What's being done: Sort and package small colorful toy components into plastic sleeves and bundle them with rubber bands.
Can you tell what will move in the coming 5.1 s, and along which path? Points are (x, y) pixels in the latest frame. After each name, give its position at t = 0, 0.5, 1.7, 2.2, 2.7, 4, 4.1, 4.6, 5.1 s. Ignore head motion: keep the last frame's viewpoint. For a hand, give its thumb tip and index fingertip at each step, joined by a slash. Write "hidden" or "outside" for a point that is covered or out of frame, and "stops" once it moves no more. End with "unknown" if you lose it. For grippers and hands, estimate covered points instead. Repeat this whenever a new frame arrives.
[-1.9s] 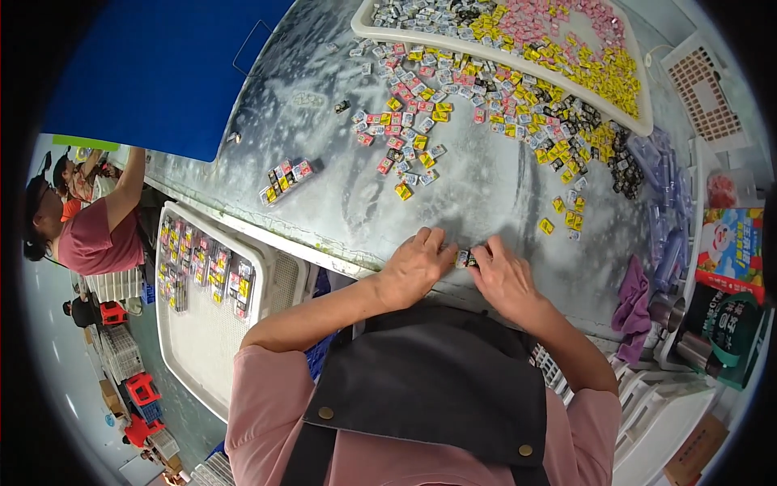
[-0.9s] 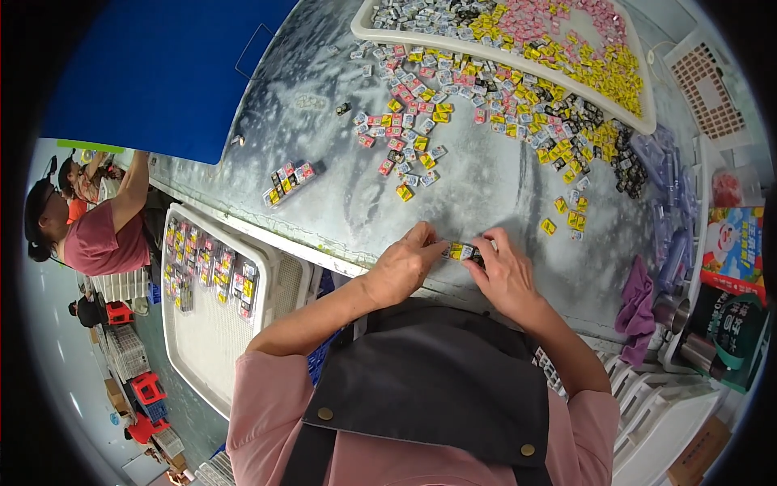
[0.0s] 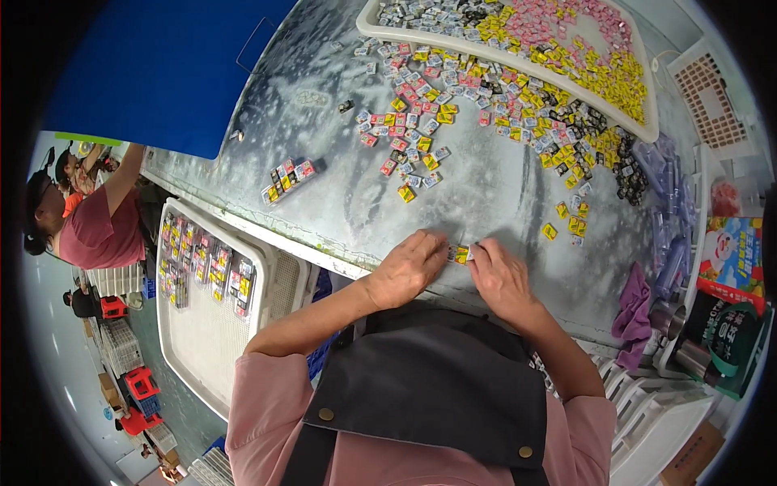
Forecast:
clear sleeve filled with colorful blocks: (460, 254) (454, 257) (462, 238) stops
small yellow block: hidden hidden (545, 189) (523, 186) (523, 186) (471, 213) (470, 216) (467, 219) (470, 223)
left hand: (435, 266)/(449, 249) (445, 275)/(458, 255) (518, 170)/(534, 148) (504, 183)/(512, 171) (510, 196)/(522, 177) (457, 223)/(461, 207) (455, 225)/(461, 208) (451, 227)/(461, 213) (459, 232)/(468, 215)
right hand: (473, 264)/(474, 252) (469, 270)/(471, 260) (542, 198)/(546, 184) (542, 179)/(549, 170) (539, 190)/(542, 174) (476, 222)/(478, 206) (475, 224)/(477, 209) (474, 226)/(472, 211) (477, 234)/(474, 222)

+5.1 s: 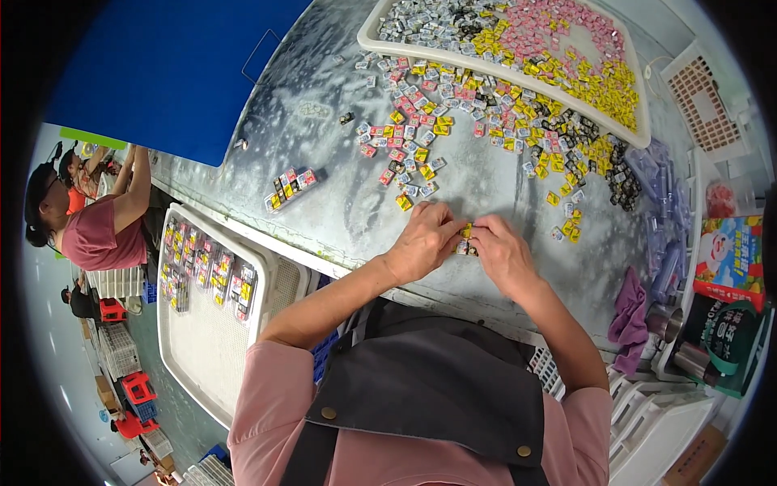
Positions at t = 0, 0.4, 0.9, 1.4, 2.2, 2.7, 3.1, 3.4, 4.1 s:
clear sleeve filled with colorful blocks: (465, 245) (470, 244) (464, 246) (454, 241) (453, 238) (302, 183) (301, 187) (300, 185) (289, 180)
small yellow block: (467, 231) (472, 231) (468, 229) (464, 228) (453, 224) (297, 172) (299, 176) hidden hidden
left hand: (457, 239)/(466, 223) (457, 245)/(467, 228) (455, 271)/(465, 235) (419, 256)/(420, 232) (414, 237)/(412, 240) (269, 197)/(275, 202) (274, 201)/(280, 207) (269, 204)/(274, 208) (282, 190)/(281, 183)
right hand: (475, 242)/(472, 230) (486, 245)/(482, 230) (461, 276)/(470, 227) (469, 290)/(485, 237) (496, 234)/(497, 236) (334, 164)/(339, 165) (332, 165)/(340, 166) (326, 172)/(330, 173) (638, 250)/(645, 249)

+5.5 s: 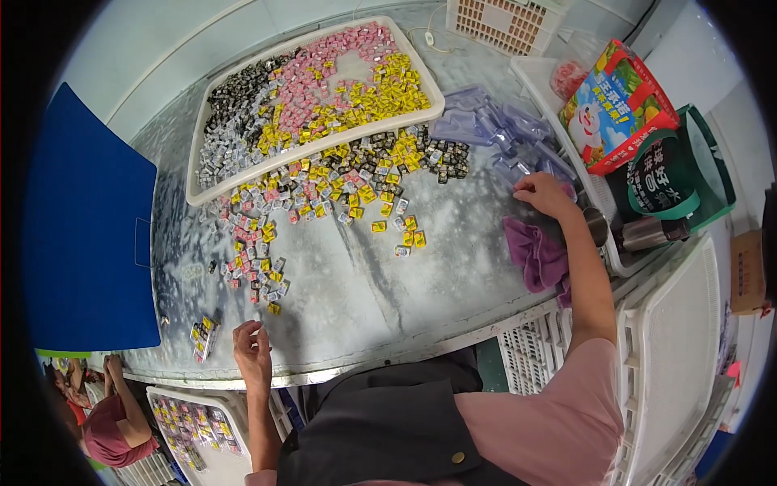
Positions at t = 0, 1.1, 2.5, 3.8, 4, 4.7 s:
clear plastic sleeve: (522, 174) (515, 172) (524, 180) (328, 309) stops
left hand: (261, 330)/(260, 325) (274, 327)/(273, 323) (277, 326)/(276, 320) (290, 296)/(277, 282) (288, 279)/(278, 265) (287, 275)/(277, 262)
right hand: (517, 196)/(519, 189) (514, 182)/(524, 186) (527, 173)/(534, 187) (294, 266)/(290, 257) (300, 256)/(294, 252) (302, 265)/(292, 251)

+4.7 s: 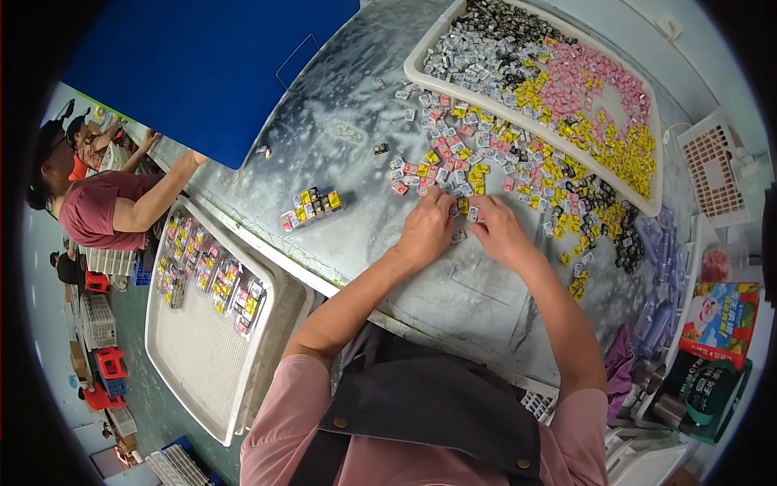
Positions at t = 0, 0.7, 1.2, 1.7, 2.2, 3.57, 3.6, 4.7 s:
row of small colorful blocks: hidden hidden hidden hidden hidden (507, 263) (507, 263) (505, 245)
left hand: (451, 219)/(453, 201) (454, 227)/(458, 208) (454, 224)/(455, 206) (456, 225)/(457, 207) (482, 218)/(483, 192) (496, 254)/(512, 235) (497, 251)/(514, 233) (493, 251)/(500, 234)
right hand: (473, 224)/(474, 204) (542, 219)/(544, 217) (536, 208)/(536, 187) (530, 213)/(530, 192) (531, 219)/(530, 197) (512, 270)/(523, 248) (508, 272)/(520, 249) (516, 246)/(514, 231)

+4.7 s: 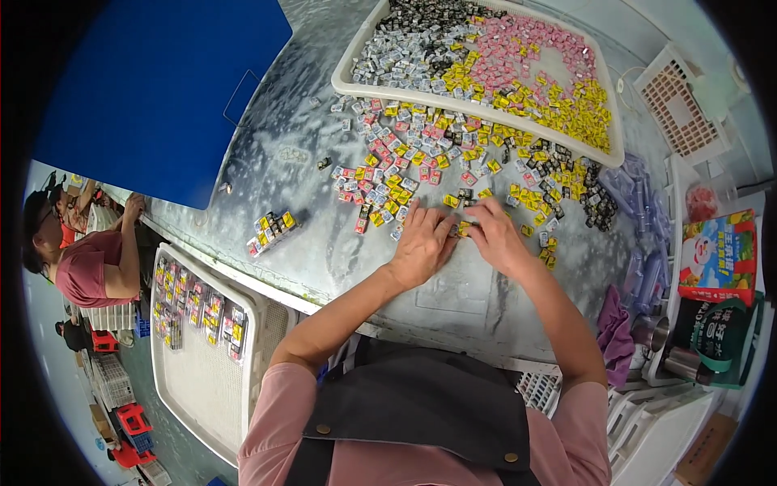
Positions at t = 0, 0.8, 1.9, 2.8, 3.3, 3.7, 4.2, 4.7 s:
row of small colorful blocks: (461, 230) (465, 229) (465, 229) (468, 226) (467, 227) (466, 224) (468, 226) (457, 300)
left hand: (452, 238)/(454, 220) (434, 231)/(438, 216) (431, 208)/(439, 190) (442, 238)/(451, 214) (450, 233)/(457, 216) (449, 231)/(455, 216) (453, 232)/(457, 220) (438, 309)/(446, 289)
right hand: (474, 229)/(469, 215) (512, 230)/(508, 216) (477, 190)/(471, 182) (486, 240)/(481, 216) (477, 238)/(472, 220) (477, 234)/(474, 217) (479, 238)/(479, 223) (465, 306)/(467, 289)

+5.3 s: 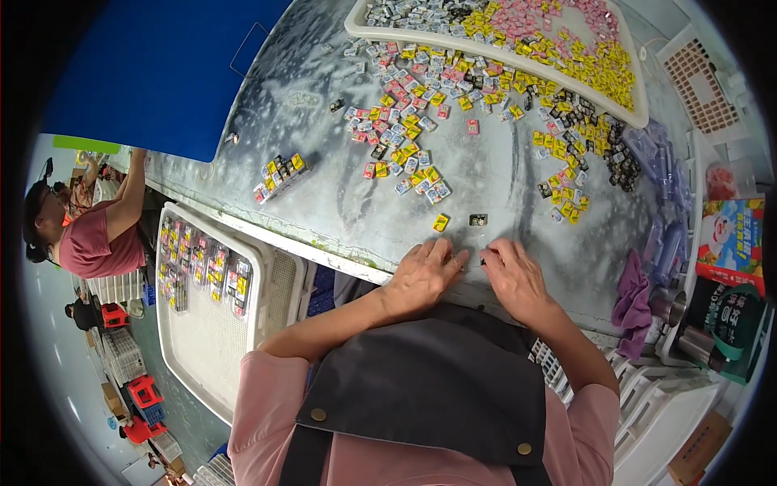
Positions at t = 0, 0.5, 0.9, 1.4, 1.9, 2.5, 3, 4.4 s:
small yellow block: (441, 222) (439, 219) (450, 231) (463, 246) (497, 232) (470, 250) (469, 247) (468, 263)
left hand: (452, 277)/(464, 254) (445, 254)/(452, 237) (446, 232)/(448, 217) (462, 250)/(465, 240) (465, 259)/(468, 239) (456, 279)/(465, 258) stops
right hand: (488, 271)/(487, 255) (484, 235)/(480, 219) (483, 232)/(482, 222) (475, 262)/(481, 258) (497, 233)/(493, 223) (477, 249)/(477, 242) (475, 245)/(474, 240) (475, 257)/(475, 256)

